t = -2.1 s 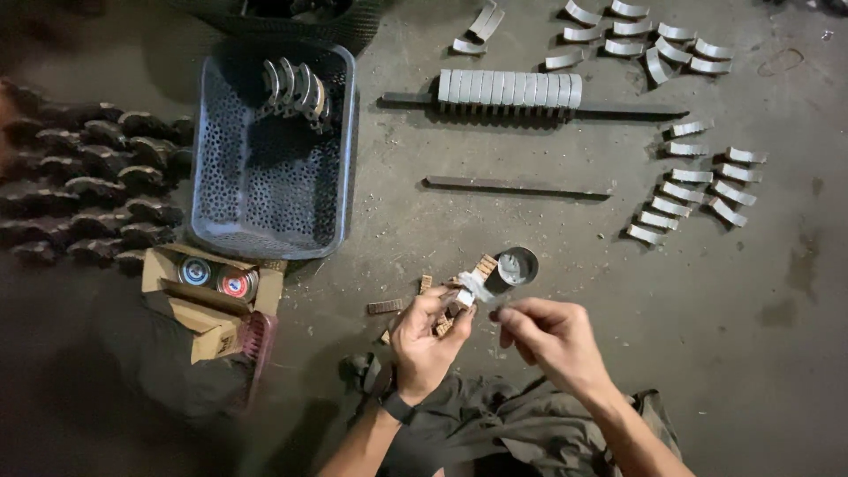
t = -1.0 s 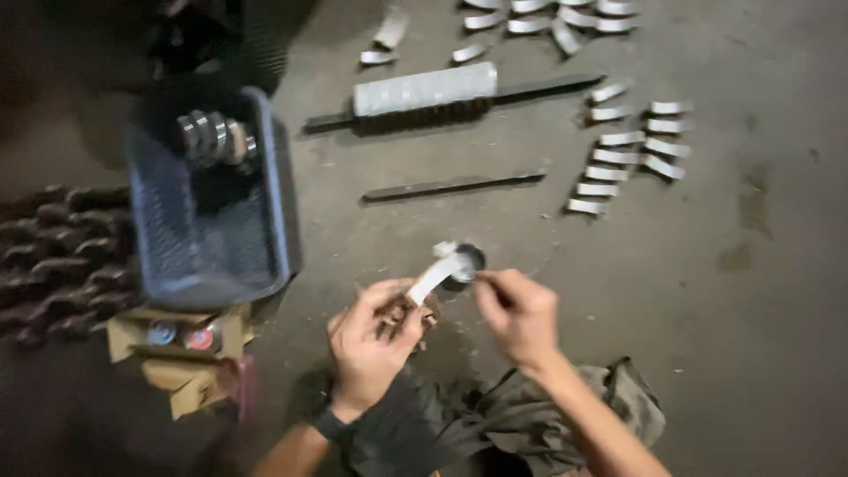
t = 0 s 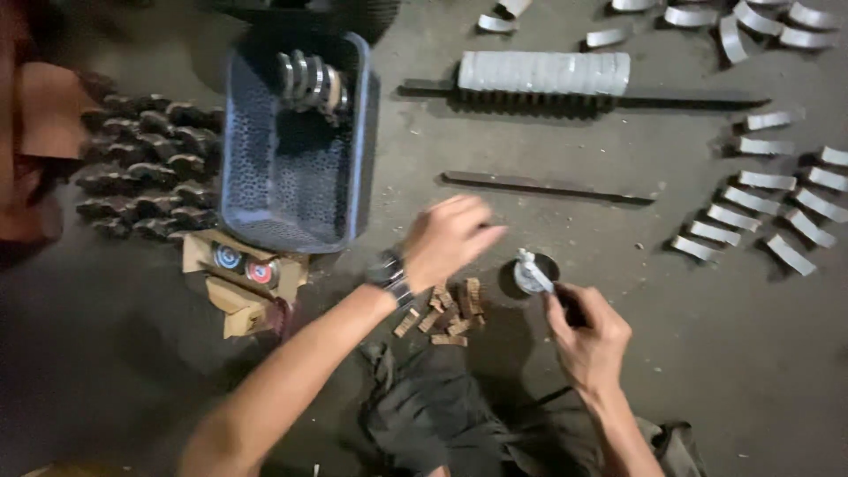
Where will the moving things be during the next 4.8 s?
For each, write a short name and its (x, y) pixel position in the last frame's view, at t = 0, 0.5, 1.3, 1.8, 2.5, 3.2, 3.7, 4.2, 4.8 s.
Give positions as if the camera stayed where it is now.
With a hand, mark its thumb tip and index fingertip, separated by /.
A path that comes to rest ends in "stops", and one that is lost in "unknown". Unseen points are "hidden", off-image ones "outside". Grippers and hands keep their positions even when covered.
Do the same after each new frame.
metal spatula with dark handle: (551, 288) (537, 295) (512, 314) (515, 317) (484, 299) (505, 332) (503, 343) (553, 293) (553, 288)
curved brake lining piece: hidden hidden (460, 305) (471, 316) (481, 345) (477, 301) (472, 306) (478, 303) (472, 228)
left hand: (498, 231)/(480, 225) (429, 281)/(431, 276) (454, 341)/(428, 335) (466, 350)/(439, 341) (472, 314)/(492, 305) (465, 336)/(446, 323) (464, 339)/(438, 335) (463, 342)/(442, 331) (459, 230)/(452, 209)
right hand: (553, 296)/(562, 286) (531, 303)/(541, 291) (522, 338)/(514, 337) (524, 335)/(528, 327) (490, 327)/(485, 302) (526, 345)/(515, 339) (508, 360)/(509, 353) (558, 315)/(552, 307) (561, 302)/(551, 304)

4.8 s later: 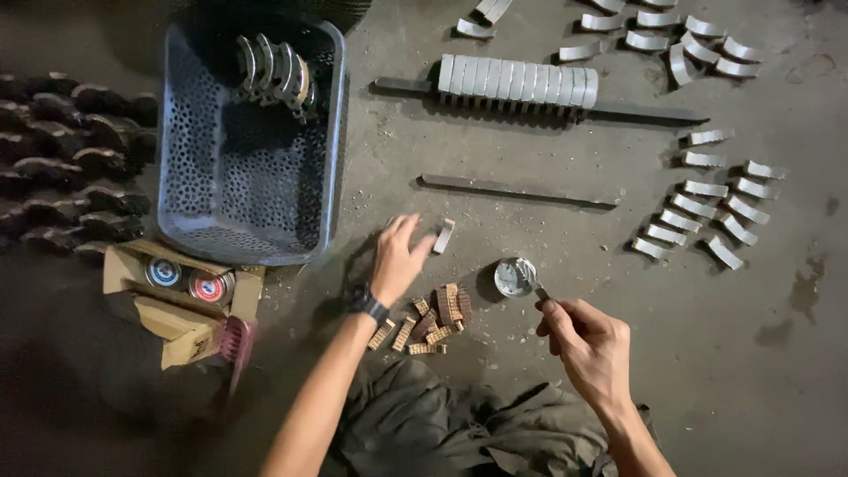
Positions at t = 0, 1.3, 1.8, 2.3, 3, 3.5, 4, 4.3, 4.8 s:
metal spatula with dark handle: (541, 291) (525, 342) (528, 326) (558, 313) outside (648, 297) (546, 313) (544, 319) (511, 337)
curved brake lining piece: (444, 236) (477, 316) (493, 336) (497, 318) (722, 254) stops
curved brake lining piece: hidden hidden hidden hidden hidden hidden hidden (414, 298) (494, 318)
left hand: (431, 238)/(422, 217) (471, 344)/(448, 343) (483, 363)/(463, 362) (480, 345)/(471, 327) (702, 254)/(711, 242) (436, 255)/(424, 253) (409, 308)/(424, 297) (401, 324)/(400, 309) (493, 353)/(470, 349)
right hand: (550, 305)/(538, 307) (541, 353)/(536, 345) (543, 339)/(537, 331) (555, 329)/(560, 315) outside (650, 306)/(655, 293) (548, 323)/(553, 309) (542, 332)/(550, 312) (526, 344)/(515, 359)

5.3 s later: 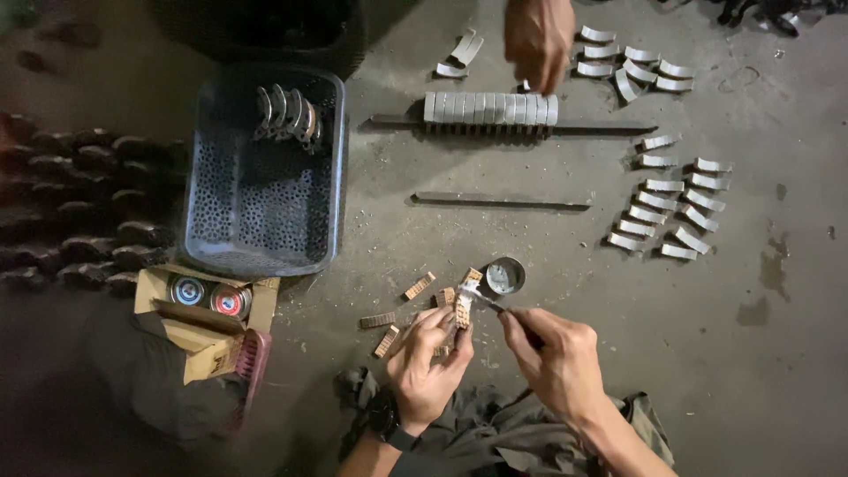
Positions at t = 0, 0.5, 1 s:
metal spatula with dark handle: (498, 307) (561, 274) (557, 274)
left hand: (467, 325)/(447, 325) (443, 320)/(438, 298) (438, 310)/(432, 285)
right hand: (509, 321)/(509, 316) (566, 290)/(556, 291) (555, 288)/(555, 279)

